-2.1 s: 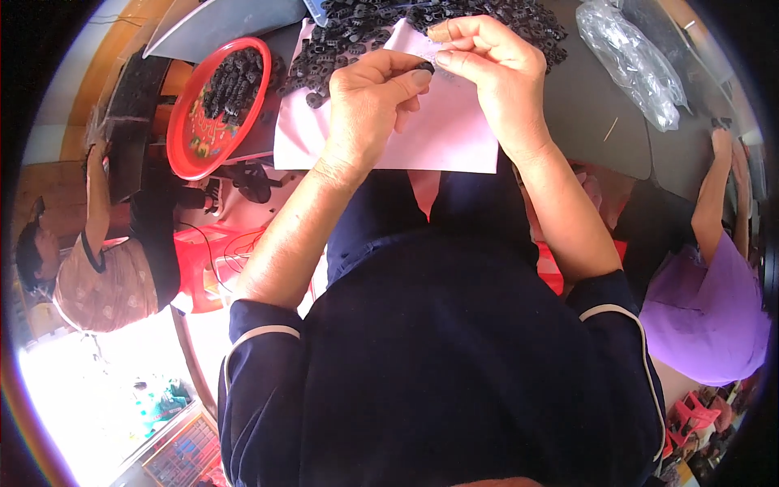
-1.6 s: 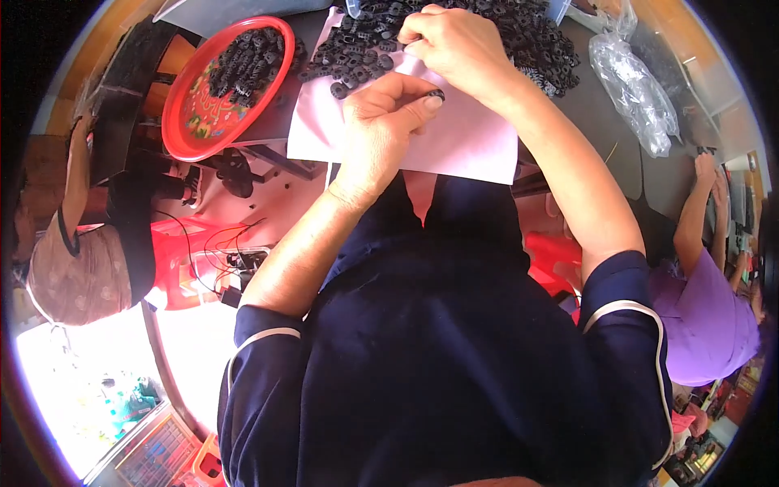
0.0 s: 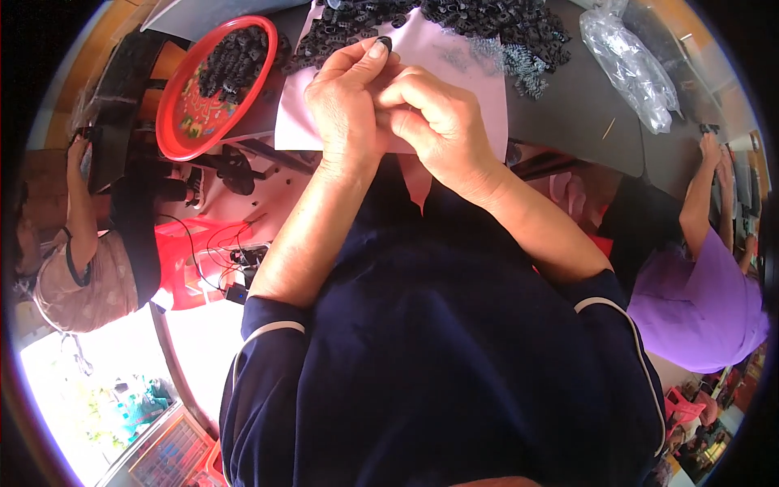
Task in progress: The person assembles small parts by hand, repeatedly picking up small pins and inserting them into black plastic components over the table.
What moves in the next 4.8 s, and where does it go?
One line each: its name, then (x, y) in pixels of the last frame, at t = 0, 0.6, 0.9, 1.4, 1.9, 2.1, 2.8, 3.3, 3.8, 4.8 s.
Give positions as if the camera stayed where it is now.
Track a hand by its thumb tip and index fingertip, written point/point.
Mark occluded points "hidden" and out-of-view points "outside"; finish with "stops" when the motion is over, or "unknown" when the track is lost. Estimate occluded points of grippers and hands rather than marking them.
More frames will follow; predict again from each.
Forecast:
black plastic component: (385, 43) (404, 53) (403, 56) (409, 59) (416, 61) (416, 61) (427, 64) (418, 68) (427, 68) (422, 64)
left hand: (376, 47)/(380, 44) (394, 59)/(398, 54) (395, 60)/(401, 58) (401, 59)/(406, 61) (412, 64)/(411, 63) (414, 62)/(412, 61) (422, 69)/(418, 67) (418, 69)/(412, 67) (422, 74)/(421, 69) (415, 69)/(416, 67)
right hand: (391, 112)/(389, 105) (428, 37)/(426, 32) (422, 40)/(416, 33) (424, 50)/(421, 42) (436, 47)/(422, 39) (435, 46)/(419, 39) (446, 55)/(439, 43) (449, 59)/(433, 52) (440, 52)/(430, 41) (444, 51)/(438, 48)

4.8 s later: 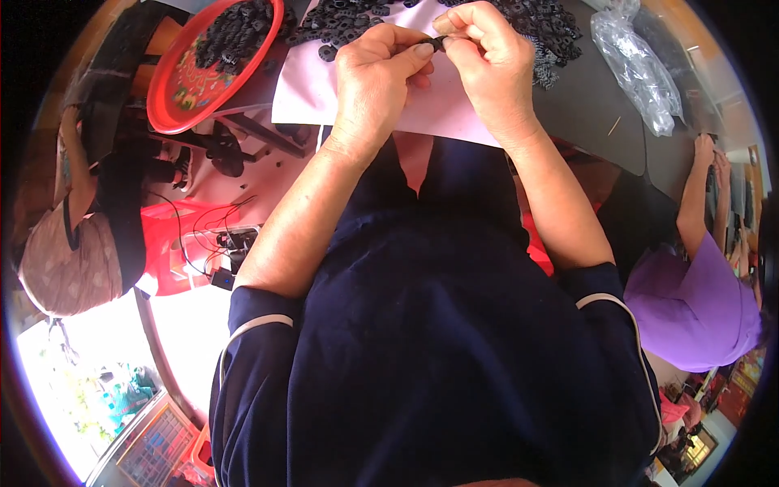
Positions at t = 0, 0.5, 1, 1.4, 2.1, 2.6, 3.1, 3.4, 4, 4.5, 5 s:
black plastic component: (436, 44) (436, 45) (437, 45) (432, 40) (426, 40) (429, 40) (431, 41) (433, 43) hidden hidden (406, 62)
left hand: (427, 48)/(427, 47) (427, 45)/(422, 43) (426, 47)/(430, 46) (423, 43)/(427, 42) (423, 44)/(424, 46) (426, 46)/(426, 46) (427, 43)/(427, 40) (429, 44)/(429, 45) (412, 49)/(408, 45) (448, 75)/(445, 67) (406, 73)/(406, 59)
right hand: (460, 33)/(455, 28) (449, 45)/(434, 35) (457, 36)/(450, 29) (455, 28)/(446, 22) (443, 22)/(428, 21) (439, 24)/(425, 20) (444, 28)/(422, 21) (447, 32)/(421, 22) (439, 47)/(434, 26) (475, 54)/(473, 37) (447, 87)/(451, 82)

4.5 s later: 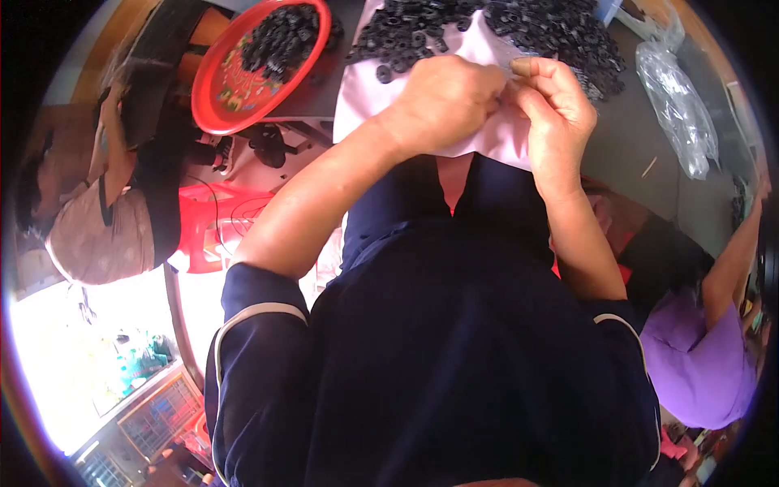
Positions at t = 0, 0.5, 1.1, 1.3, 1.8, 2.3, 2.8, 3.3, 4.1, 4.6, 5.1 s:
black plastic component: hidden (450, 86) (469, 86) (471, 83) (462, 82) (456, 80) (469, 73) (469, 69) (470, 74) (472, 78) (472, 81)
left hand: (490, 103)/(487, 94) (449, 97)/(451, 82) (461, 80)/(462, 79) (461, 80)/(465, 81) (455, 83)/(456, 83) (451, 82)/(453, 81) (459, 72)/(463, 73) (459, 72)/(463, 68) (466, 77)/(466, 74) (469, 82)/(466, 80) (464, 83)/(461, 83)
right hand: (517, 85)/(517, 67) (488, 116)/(492, 112) (488, 96)/(489, 84) (486, 90)/(486, 78) (481, 81)/(470, 70) (475, 76)/(462, 68) (487, 64)/(473, 56) (485, 67)/(474, 59) (488, 69)/(478, 59) (494, 75)/(480, 63) (492, 83)/(482, 65)

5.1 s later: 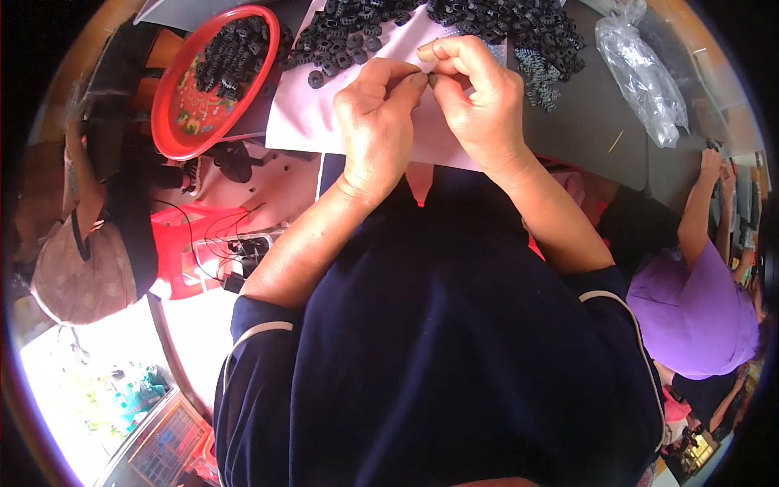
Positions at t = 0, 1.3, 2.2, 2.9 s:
left hand: (419, 79)/(416, 79) (388, 43)/(392, 29) (417, 62)/(414, 49) (426, 46)/(414, 38)
right hand: (448, 76)/(435, 60) (469, 104)/(474, 98) (471, 56)/(466, 43) (452, 29)/(442, 22)

